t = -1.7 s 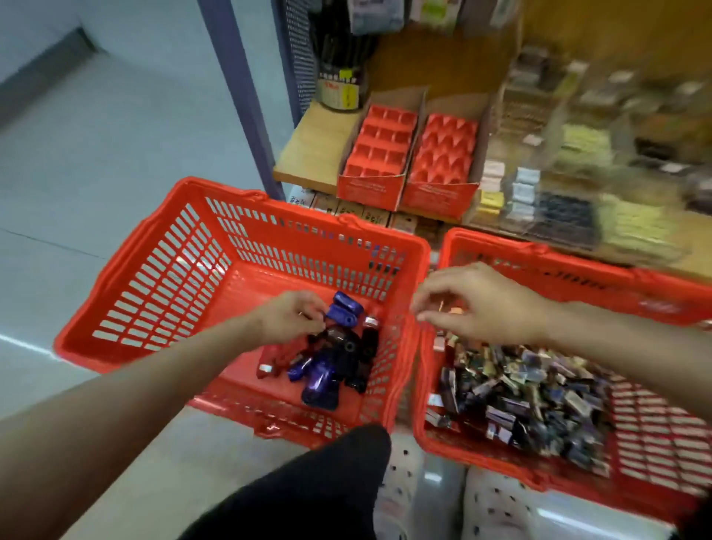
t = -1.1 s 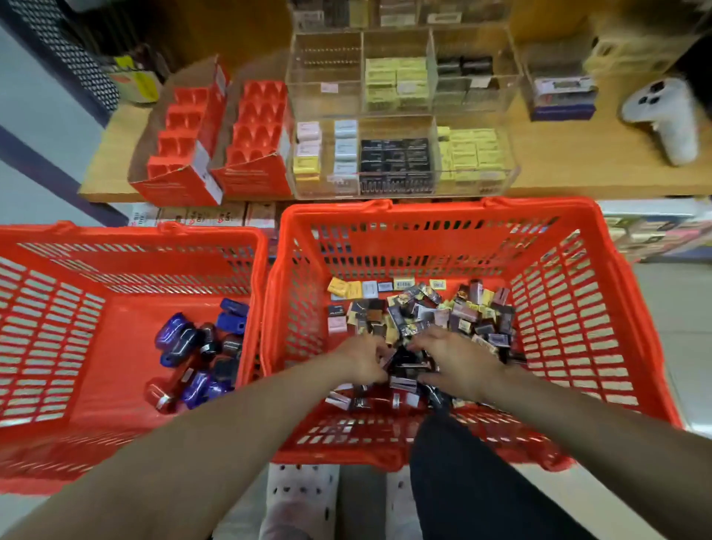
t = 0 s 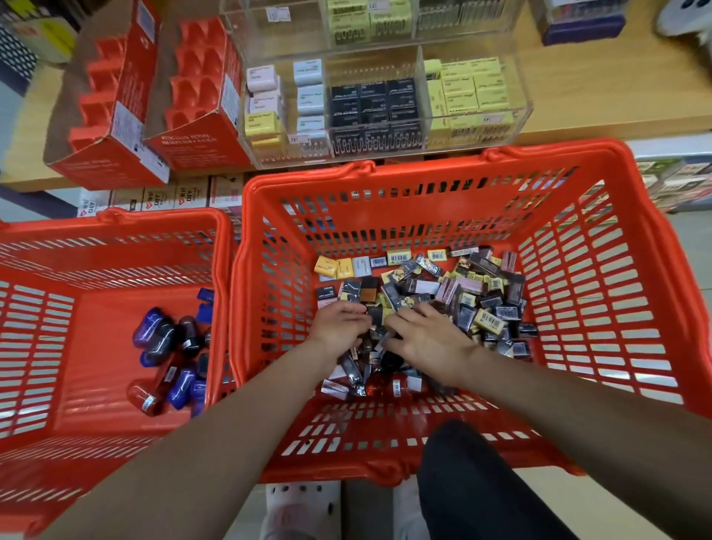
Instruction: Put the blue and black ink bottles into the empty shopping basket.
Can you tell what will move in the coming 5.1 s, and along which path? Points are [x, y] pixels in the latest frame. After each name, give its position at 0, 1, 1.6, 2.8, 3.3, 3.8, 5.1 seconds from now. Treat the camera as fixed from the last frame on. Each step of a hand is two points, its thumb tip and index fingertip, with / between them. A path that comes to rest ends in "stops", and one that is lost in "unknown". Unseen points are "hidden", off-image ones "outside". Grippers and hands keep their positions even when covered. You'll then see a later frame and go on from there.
rounded smoky black ink bottle: [375, 330] [352, 318] [365, 304] [422, 299] [393, 286] [375, 278] [367, 307]
rounded red ink bottle: [378, 385] [377, 388] [422, 290] [387, 306] [366, 295] [348, 277] [337, 292]
left hand: [370, 322]/[367, 313] [361, 291]/[360, 295] [389, 284]/[377, 287] [414, 290]/[412, 289] [404, 282]/[381, 277] [388, 272]/[363, 264] [378, 294]/[353, 282]
right hand: [415, 348]/[381, 332] [382, 391]/[378, 361] [428, 294]/[427, 288] [423, 290]/[416, 286] [537, 282]/[521, 276] [401, 337]/[427, 279] [444, 322]/[438, 314]

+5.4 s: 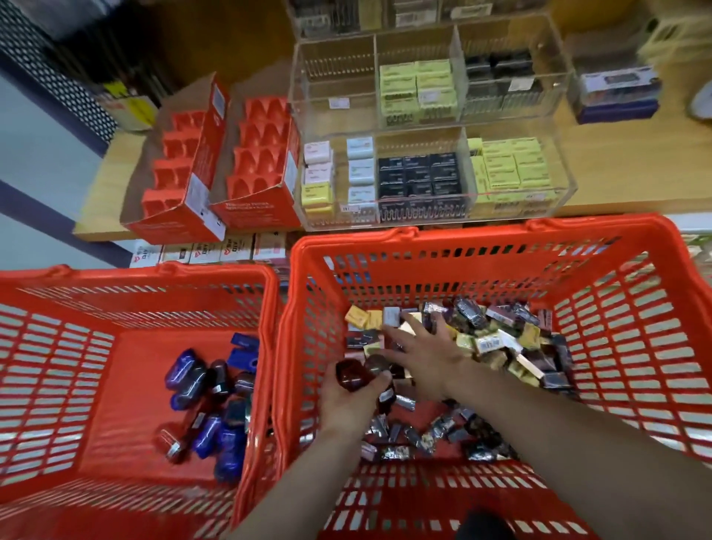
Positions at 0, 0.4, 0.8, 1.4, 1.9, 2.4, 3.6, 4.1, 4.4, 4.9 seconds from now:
rounded smoky black ink bottle: [380, 381] [404, 363] [411, 342] [224, 341] [187, 417] [217, 381] hidden hidden hidden hidden
rounded red ink bottle: [353, 376] [371, 366] [387, 335] [125, 344] [141, 431] [173, 397] hidden [168, 401] stops
flat black ink bottle: hidden hidden hidden hidden hidden hidden [239, 353] [107, 384] [170, 370] [200, 374]
flat black ink bottle: hidden hidden hidden hidden hidden hidden hidden [301, 379] [301, 379] [258, 370]
left hand: [390, 370]/[367, 360] [412, 364]/[389, 348] [426, 338]/[395, 325] [226, 348]/[224, 306] [190, 416]/[182, 406] [212, 384]/[202, 372] [194, 362]/[190, 345] [112, 400]/[118, 354] [172, 380]/[166, 358] [207, 380]/[197, 359]
right hand: [396, 389]/[374, 344] [468, 347]/[474, 299] [463, 417]/[443, 374] [227, 332]/[242, 306] [238, 420]/[261, 401] [282, 383]/[290, 366] [235, 360]/[243, 343] [97, 364]/[105, 354] [260, 357]/[255, 357] [304, 371]/[300, 363]

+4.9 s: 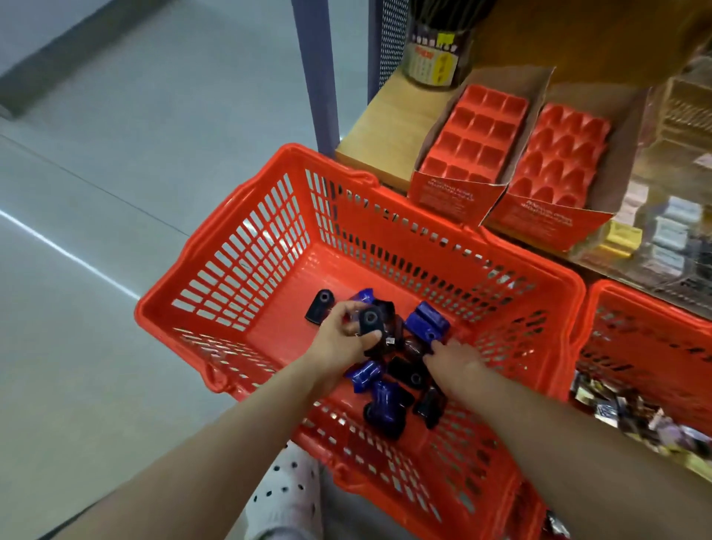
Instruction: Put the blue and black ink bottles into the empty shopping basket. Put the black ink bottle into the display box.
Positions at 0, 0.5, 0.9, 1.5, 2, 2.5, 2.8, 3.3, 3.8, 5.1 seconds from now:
flat black ink bottle: [372, 327] [364, 320] [357, 311] [354, 301] [478, 286] [571, 320] [594, 249] [573, 233] [495, 179] [446, 84]
flat black ink bottle: [424, 352] [391, 323] [376, 317] hidden hidden hidden [595, 249] [571, 236] [507, 198] [463, 105]
flat black ink bottle: [406, 373] [406, 373] [406, 373] [399, 343] [578, 347] [611, 315] [641, 248] [617, 241] [542, 216] [498, 157]
left hand: [377, 336]/[373, 312] [377, 306]/[372, 292] [368, 301]/[368, 287] [364, 290]/[369, 280] [487, 243]/[492, 218] [541, 247]/[577, 228] [585, 240]/[524, 142] [564, 214]/[573, 191] [515, 187]/[499, 154] [465, 102]/[450, 68]
right hand: [441, 370]/[431, 358] [392, 315]/[394, 314] [399, 325]/[387, 304] [395, 355]/[407, 330] [554, 362]/[527, 309] [612, 308]/[591, 248] [653, 236]/[630, 189] [618, 220]/[564, 207] [516, 203]/[512, 185] [473, 142]/[486, 144]

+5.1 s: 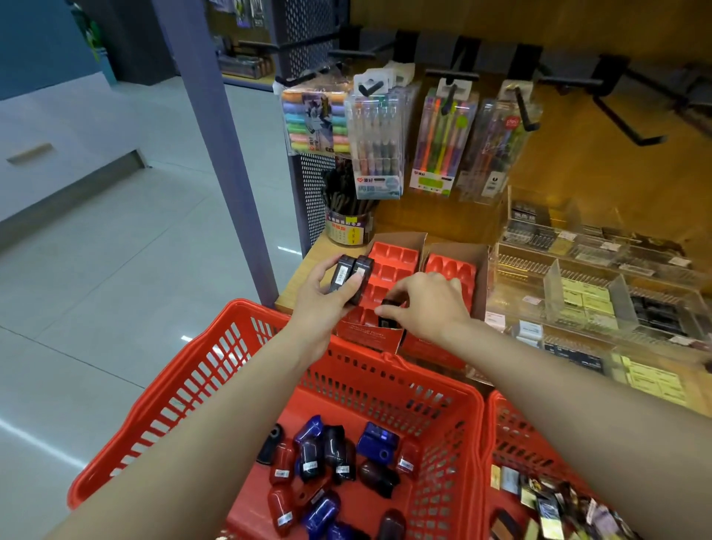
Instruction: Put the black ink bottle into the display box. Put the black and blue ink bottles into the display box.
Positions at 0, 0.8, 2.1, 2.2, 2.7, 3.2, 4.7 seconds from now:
flat black ink bottle: [342, 275] [358, 288] [354, 300] stops
flat black ink bottle: [360, 278] [372, 292] [377, 304] [376, 305] [373, 309] hidden [374, 305]
flat black ink bottle: [270, 443] [270, 443] [270, 443] [270, 443] [270, 443] [270, 443] [294, 464]
left hand: [361, 276]/[349, 253] [361, 275]/[366, 261] [355, 301]/[358, 281] [355, 305]/[357, 286] [358, 292]/[359, 290] [310, 329]/[314, 327] [300, 437]/[306, 439]
right hand: [373, 299]/[385, 297] [368, 275]/[368, 265] [371, 305]/[375, 287] [368, 306]/[373, 290] [366, 303]/[370, 287] [357, 326]/[353, 323] outside/[336, 518]

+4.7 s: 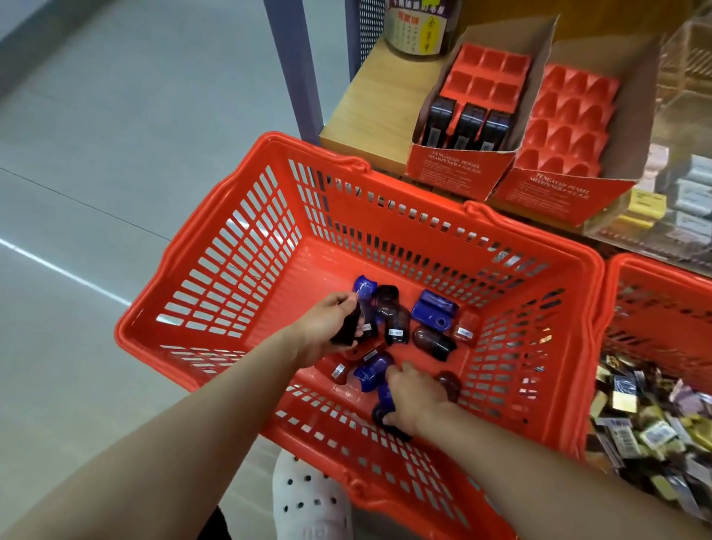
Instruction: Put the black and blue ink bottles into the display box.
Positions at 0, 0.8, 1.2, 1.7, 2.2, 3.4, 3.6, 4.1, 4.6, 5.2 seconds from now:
flat black ink bottle: [347, 324] [355, 321] [314, 298] [314, 301] [330, 292] [321, 274] [368, 261] [487, 133] [392, 80] [414, 79]
rounded blue ink bottle: [388, 399] [403, 313] [410, 360] hidden hidden [414, 360] stops
flat red ink bottle: [363, 349] [363, 349] [363, 349] [363, 349] [355, 275] [368, 265] [427, 231] [523, 74] [422, 65] [450, 70]
flat blue ink bottle: hidden hidden hidden [360, 321] [360, 321] [412, 260] [549, 266] outside [497, 52] [465, 70]
left hand: [353, 299]/[359, 301] [372, 288]/[377, 298] [322, 283]/[328, 275] [324, 287]/[322, 283] [357, 268]/[354, 269] [384, 255]/[382, 230] [467, 268]/[449, 218] [573, 98]/[537, 78] [443, 72]/[426, 57] [463, 86]/[459, 55]
right hand: [383, 414]/[389, 373] [394, 312]/[393, 306] [411, 367]/[410, 348] [365, 355]/[347, 324] [354, 289]/[362, 270] [404, 282]/[398, 218] [509, 269]/[481, 174] [676, 112]/outside [484, 67]/[494, 30] [450, 87]/[453, 75]

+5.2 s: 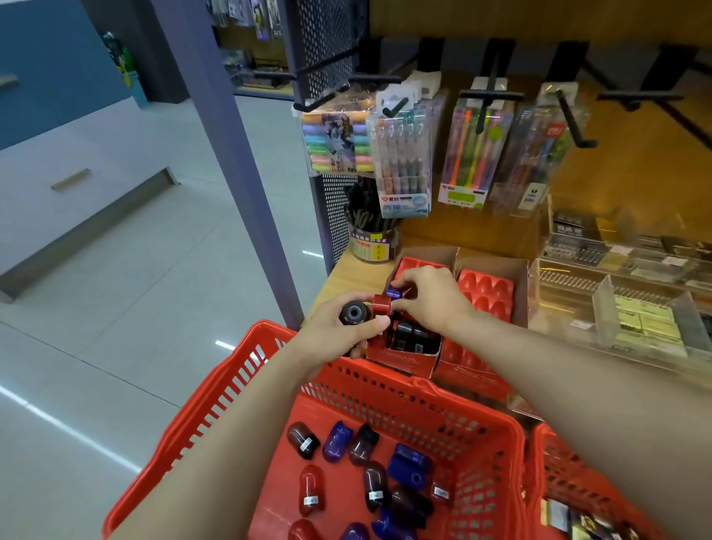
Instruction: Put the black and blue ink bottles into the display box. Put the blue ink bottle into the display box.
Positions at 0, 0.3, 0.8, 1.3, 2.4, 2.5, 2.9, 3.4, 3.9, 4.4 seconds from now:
flat black ink bottle: [355, 318] [358, 290] [371, 288] [372, 289] [419, 250] [417, 251] [412, 257] stops
flat red ink bottle: [380, 306] [391, 284] [432, 261] [406, 269] hidden hidden [402, 272] stops
left hand: [389, 317]/[385, 299] [398, 298]/[393, 280] [388, 296]/[387, 278] [382, 293]/[386, 276] [405, 301]/[406, 274] [404, 302]/[406, 274] [406, 303]/[407, 278] [399, 321]/[393, 282] [332, 474]/[337, 471] [332, 495]/[339, 495]
right hand: [388, 301]/[391, 290] [395, 265]/[389, 262] [421, 254]/[432, 240] [395, 267]/[400, 258] [415, 246]/[418, 227] [414, 247]/[417, 229] [411, 253]/[413, 236] [427, 275]/[406, 256] [414, 459]/[391, 461] [404, 504]/[422, 477]

